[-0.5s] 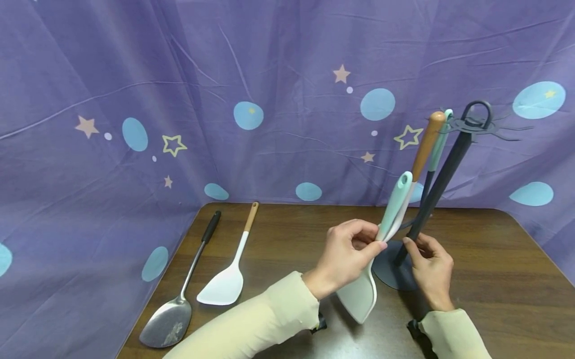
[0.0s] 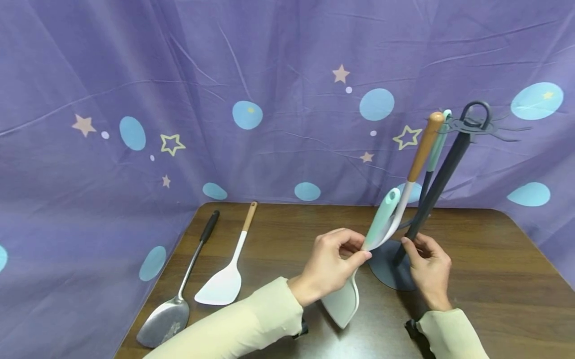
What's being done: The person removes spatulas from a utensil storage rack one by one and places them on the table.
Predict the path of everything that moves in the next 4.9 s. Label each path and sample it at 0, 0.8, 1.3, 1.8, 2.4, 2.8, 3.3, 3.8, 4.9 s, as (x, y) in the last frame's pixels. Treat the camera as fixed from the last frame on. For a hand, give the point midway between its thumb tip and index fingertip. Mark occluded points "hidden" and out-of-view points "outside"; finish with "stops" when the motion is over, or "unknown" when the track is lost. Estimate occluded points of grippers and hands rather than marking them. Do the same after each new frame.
pale spatula with mint handle: (360, 260) (326, 266) (308, 262) (295, 262) (280, 257) (271, 252) (269, 249) (267, 244) (273, 246)
left hand: (364, 249) (327, 258) (307, 253) (293, 251) (276, 244) (266, 238) (265, 233) (263, 227) (270, 227)

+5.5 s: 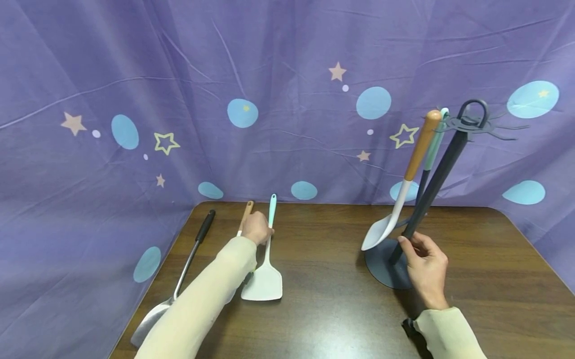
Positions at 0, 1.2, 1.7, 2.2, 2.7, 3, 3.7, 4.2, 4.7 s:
left hand: (264, 232) (264, 234) (265, 235) (264, 233) (275, 232) (281, 237) (311, 248) (330, 248) (351, 241)

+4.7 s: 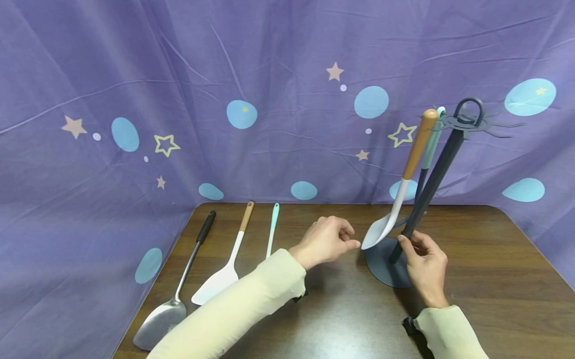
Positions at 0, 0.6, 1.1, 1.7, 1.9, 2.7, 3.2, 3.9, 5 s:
white spatula with wooden handle: (402, 189) (402, 189) (402, 191) (401, 194) (404, 199) (405, 219) (407, 227) (410, 225) (391, 239)
left hand: (350, 241) (371, 230) (385, 205) (395, 202) (398, 210) (399, 228) (403, 235) (406, 235) (386, 248)

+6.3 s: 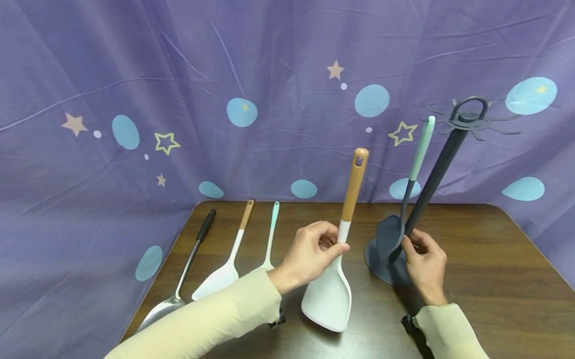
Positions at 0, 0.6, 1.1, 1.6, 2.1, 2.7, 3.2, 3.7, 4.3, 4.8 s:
white spatula with wooden handle: (342, 238) (318, 234) (310, 234) (308, 236) (308, 238) (308, 241) (308, 244) (307, 247) (305, 251) (305, 252)
left hand: (338, 245) (314, 238) (306, 236) (304, 237) (303, 238) (303, 239) (303, 239) (299, 239) (298, 244) (298, 246)

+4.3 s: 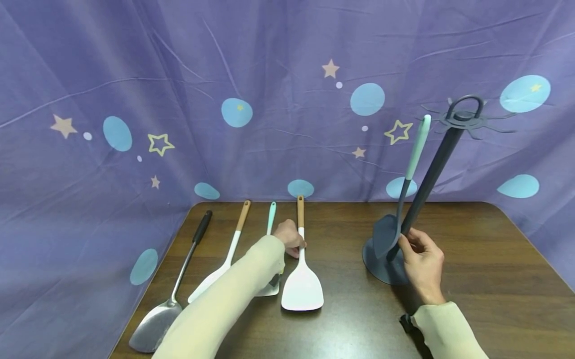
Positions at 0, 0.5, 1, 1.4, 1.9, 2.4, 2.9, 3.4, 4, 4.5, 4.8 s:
left hand: (295, 245) (295, 247) (295, 247) (295, 247) (294, 243) (303, 247) (324, 244) (351, 223) (381, 204) (389, 195) (401, 203)

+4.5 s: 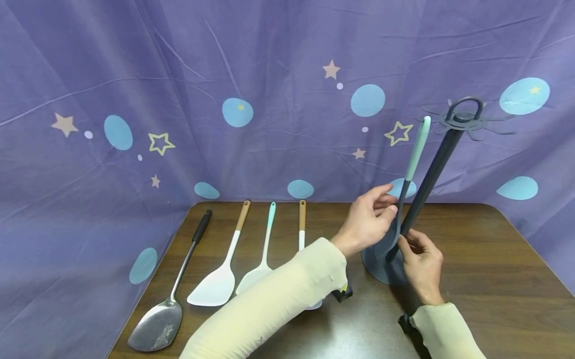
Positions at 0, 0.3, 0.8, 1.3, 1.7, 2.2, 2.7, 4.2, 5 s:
dark gray spatula with mint handle: (403, 193) (406, 198) (412, 209) (415, 215) (416, 219) (416, 222) (414, 223) (359, 236) (349, 239)
left hand: (389, 196) (400, 204) (407, 213) (410, 222) (411, 227) (411, 228) (409, 229) (355, 238) (345, 239)

